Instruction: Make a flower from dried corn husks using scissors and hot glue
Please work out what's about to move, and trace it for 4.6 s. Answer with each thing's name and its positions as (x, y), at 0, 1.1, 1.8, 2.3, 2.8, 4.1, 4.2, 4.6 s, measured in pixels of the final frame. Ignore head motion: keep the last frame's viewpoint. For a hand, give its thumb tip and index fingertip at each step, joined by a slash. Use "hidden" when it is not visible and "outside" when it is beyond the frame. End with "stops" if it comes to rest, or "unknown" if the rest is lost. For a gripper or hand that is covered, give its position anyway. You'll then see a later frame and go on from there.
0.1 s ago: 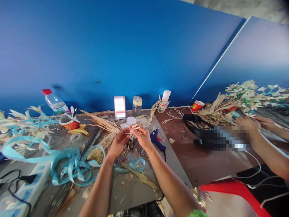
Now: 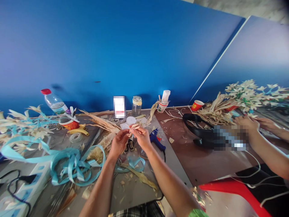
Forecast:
small corn husk flower: (132, 128) (131, 132) (134, 134) (131, 132) (130, 131) (130, 130) (130, 130) (131, 132)
left hand: (130, 134)/(130, 131) (131, 138)/(132, 136) (133, 138)/(132, 137) (130, 137)/(130, 135) (128, 136)/(128, 136) (128, 135)/(128, 133) (129, 135)/(128, 133) (133, 137)/(131, 135)
right hand: (132, 130)/(131, 133) (132, 129)/(135, 134) (134, 126)/(135, 133) (134, 128)/(136, 133) (139, 127)/(141, 129) (140, 123)/(140, 127) (140, 123)/(140, 127) (147, 127)/(147, 132)

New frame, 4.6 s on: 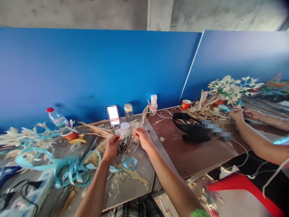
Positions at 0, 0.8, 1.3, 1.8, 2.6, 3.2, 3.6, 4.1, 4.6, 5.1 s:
small corn husk flower: (121, 135) (116, 139) (113, 138) (114, 139) (128, 140) (111, 137) (115, 139) (117, 138) (118, 138) (122, 138)
left hand: (123, 139)/(122, 138) (117, 143)/(115, 142) (114, 141)/(113, 141) (114, 141)/(114, 141) (129, 141)/(128, 145) (113, 140)/(113, 143) (116, 142)/(117, 144) (117, 142)/(118, 144) (119, 142)/(120, 144) (122, 143)/(122, 145)
right hand: (134, 129)/(135, 133) (129, 139)/(130, 144) (128, 139)/(129, 144) (129, 139)/(130, 143) (130, 136)/(132, 142) (137, 134)/(134, 132) (133, 142)/(129, 141) (133, 141)/(130, 143) (134, 137)/(134, 137) (136, 136)/(134, 135)

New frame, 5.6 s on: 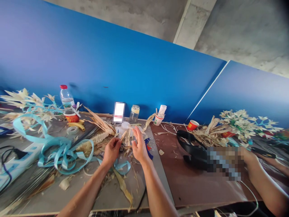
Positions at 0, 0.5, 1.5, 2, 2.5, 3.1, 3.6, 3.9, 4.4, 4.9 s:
small corn husk flower: (123, 135) (125, 135) (126, 139) (122, 138) (127, 138) (126, 142) (124, 136) (127, 138) (126, 143) (117, 136)
thin wooden stick: (133, 139) (140, 138) (145, 151) (139, 141) (144, 148) (141, 150) (146, 149) (143, 150) (141, 149) (158, 144)
left hand: (122, 140)/(121, 143) (122, 140)/(122, 143) (126, 145)/(126, 149) (120, 143)/(120, 147) (125, 143)/(124, 147) (124, 147)/(125, 150) (122, 141)/(120, 145) (124, 143)/(123, 146) (124, 146)/(124, 150) (115, 139)/(116, 142)
right hand: (134, 140)/(134, 129) (139, 136)/(135, 132) (130, 139)/(131, 149) (145, 133)/(145, 146) (125, 140)/(127, 145) (131, 141)/(136, 153) (132, 137)/(132, 137) (126, 140)/(126, 145) (131, 139)/(133, 151) (152, 132)/(148, 135)

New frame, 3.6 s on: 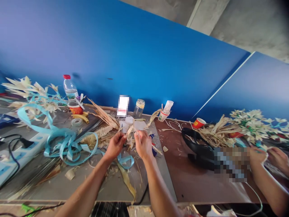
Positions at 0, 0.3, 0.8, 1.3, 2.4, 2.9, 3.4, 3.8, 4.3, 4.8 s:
small corn husk flower: (129, 131) (131, 133) (131, 138) (121, 131) (120, 130) (119, 128) (132, 133) (132, 133) (133, 133) (133, 136)
thin wooden stick: (151, 146) (148, 146) (147, 146) (164, 142) (159, 143) stops
left hand: (127, 136)/(124, 140) (129, 138)/(128, 141) (128, 141)/(128, 145) (120, 134)/(120, 136) (117, 136)/(118, 137) (117, 132)/(118, 134) (132, 139)/(131, 139) (132, 140)/(131, 141) (129, 138)/(130, 136) (130, 140)/(130, 137)
right hand: (137, 133)/(136, 132) (130, 135)/(130, 141) (136, 135)/(138, 146) (158, 129)/(153, 132) (135, 132)/(134, 136) (137, 132)/(136, 136) (138, 131)/(138, 134) (135, 134)/(134, 135) (134, 136)/(132, 137) (137, 134)/(135, 133)

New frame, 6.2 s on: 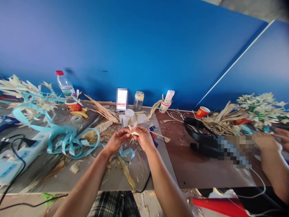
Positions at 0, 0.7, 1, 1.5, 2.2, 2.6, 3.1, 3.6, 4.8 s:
small corn husk flower: (132, 131) (131, 130) (127, 127) (116, 122) (118, 123) stops
thin wooden stick: (159, 135) (159, 135) (159, 135) (159, 135) (150, 132) (150, 131) (134, 145) stops
blue hot glue gun: (153, 136) (153, 136) (153, 136) (153, 136) (153, 136) (153, 136) (153, 136) (148, 134) (192, 113)
left hand: (130, 135)/(130, 134) (128, 135)/(128, 134) (123, 132)/(122, 132) (114, 128)/(113, 129) (115, 128)/(114, 129) (115, 129)/(114, 129) (115, 129)/(113, 129) (116, 132)/(115, 133) (116, 130)/(114, 132)
right hand: (134, 128)/(132, 131) (134, 129)/(132, 128) (133, 129)/(132, 128) (123, 138)/(122, 135) (153, 135)/(152, 135) (155, 135)/(155, 136) (146, 132)/(146, 133) (149, 141)/(152, 130) (181, 115)/(173, 107)

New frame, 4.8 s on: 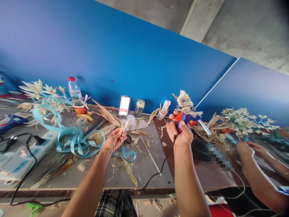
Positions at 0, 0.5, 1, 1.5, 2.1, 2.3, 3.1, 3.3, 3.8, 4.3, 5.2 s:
blue hot glue gun: (186, 119) (146, 131) (146, 131) (145, 132) stops
right hand: (178, 120)/(172, 114) (143, 136)/(139, 138) (143, 136)/(141, 139) (141, 136)/(140, 141) (139, 138)/(143, 146) (140, 137)/(143, 145) (139, 137)/(142, 144) stops

